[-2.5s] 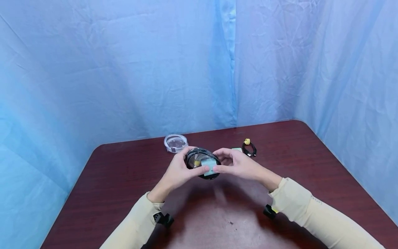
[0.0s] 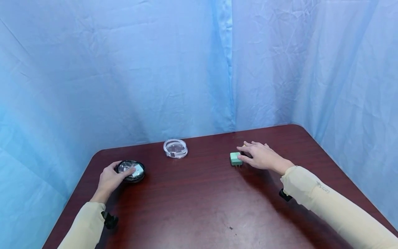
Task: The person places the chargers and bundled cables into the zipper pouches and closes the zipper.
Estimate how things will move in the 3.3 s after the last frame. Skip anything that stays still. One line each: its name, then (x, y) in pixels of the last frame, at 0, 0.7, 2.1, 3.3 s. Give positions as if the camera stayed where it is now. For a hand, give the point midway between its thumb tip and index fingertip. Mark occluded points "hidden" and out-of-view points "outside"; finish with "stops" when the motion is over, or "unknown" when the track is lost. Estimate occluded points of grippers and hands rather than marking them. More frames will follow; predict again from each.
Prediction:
left hand: (132, 164) (143, 166) (146, 169) (168, 147)

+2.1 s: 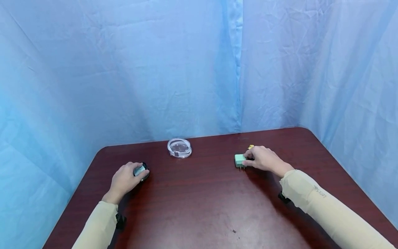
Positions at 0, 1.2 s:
left hand: (149, 167) (172, 147)

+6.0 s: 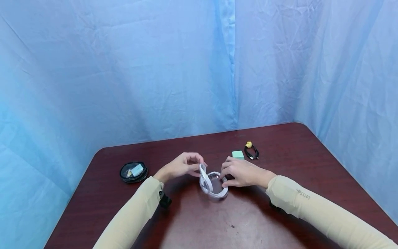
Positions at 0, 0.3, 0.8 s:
right hand: (224, 182) (224, 181) (225, 165)

